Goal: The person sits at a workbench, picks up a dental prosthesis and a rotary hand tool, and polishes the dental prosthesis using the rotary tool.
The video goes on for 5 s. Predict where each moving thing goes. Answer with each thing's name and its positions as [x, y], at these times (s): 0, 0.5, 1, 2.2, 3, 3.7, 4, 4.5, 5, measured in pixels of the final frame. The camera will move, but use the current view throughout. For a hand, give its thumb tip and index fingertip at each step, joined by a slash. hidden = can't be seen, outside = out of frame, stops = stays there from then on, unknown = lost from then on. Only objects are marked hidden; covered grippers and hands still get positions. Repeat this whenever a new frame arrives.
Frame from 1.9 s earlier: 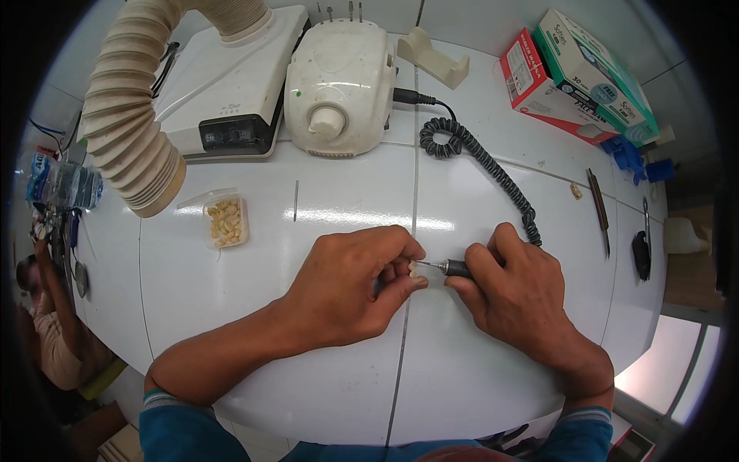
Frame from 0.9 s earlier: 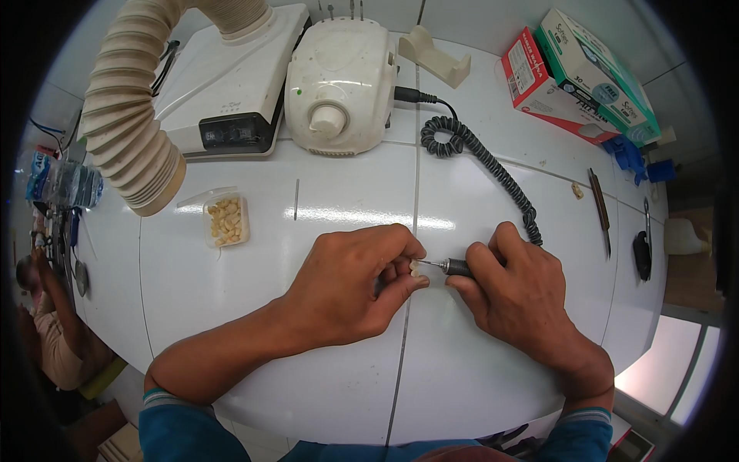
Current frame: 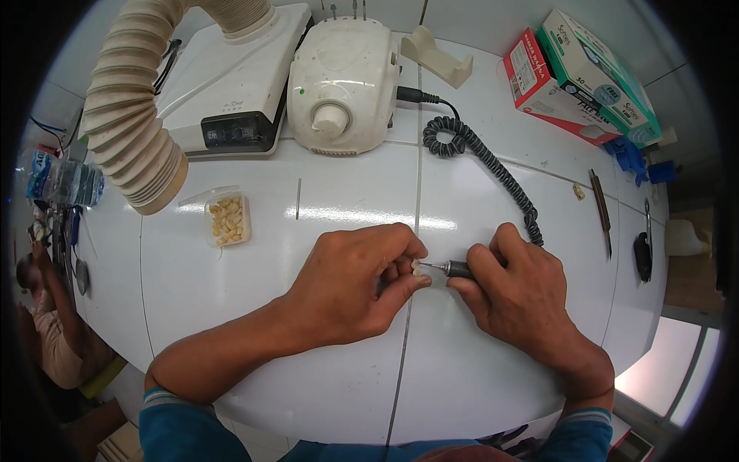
left hand: [420, 286]/[416, 261] [421, 287]/[416, 260] [420, 287]/[416, 260] [419, 285]/[415, 261] [419, 286]/[415, 261] [419, 285]/[415, 260] [421, 278]/[420, 252] [421, 277]/[424, 249] [423, 281]/[427, 250]

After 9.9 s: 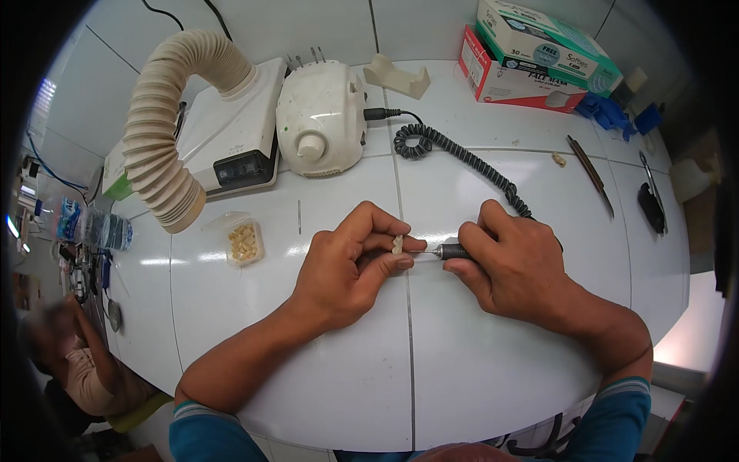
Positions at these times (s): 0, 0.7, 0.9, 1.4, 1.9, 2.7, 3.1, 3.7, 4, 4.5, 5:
small ivory dental prosthesis: [397, 245] [403, 247] [407, 248] [410, 257] stops
left hand: [402, 256]/[398, 236] [407, 260]/[411, 239] [412, 264]/[408, 240] [414, 276]/[409, 245] [413, 274]/[407, 251] [414, 275]/[408, 250] [411, 274]/[410, 247] [407, 271]/[410, 247] [407, 271]/[409, 247] [414, 273]/[406, 250] [415, 274]/[408, 248]

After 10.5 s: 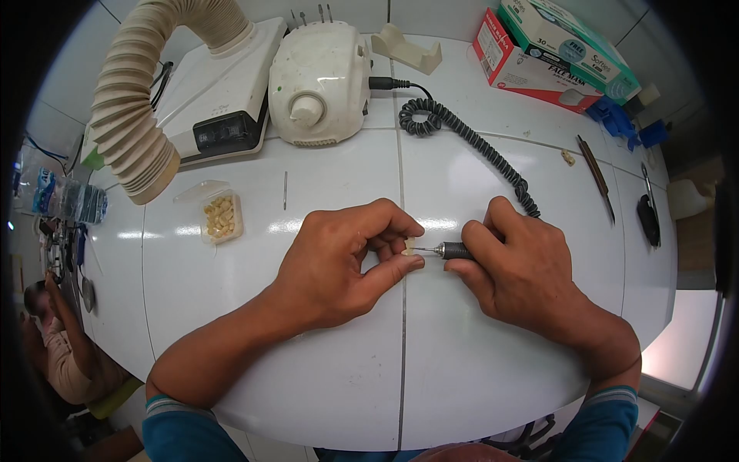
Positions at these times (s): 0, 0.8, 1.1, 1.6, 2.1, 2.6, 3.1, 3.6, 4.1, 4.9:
left hand: [416, 266]/[412, 234] [412, 262]/[414, 235] [413, 262]/[415, 235] [413, 261]/[412, 233] [411, 263]/[413, 233] [411, 260]/[409, 233] [412, 261]/[408, 233] [421, 269]/[394, 247] [421, 268]/[387, 251] [422, 273]/[388, 259]

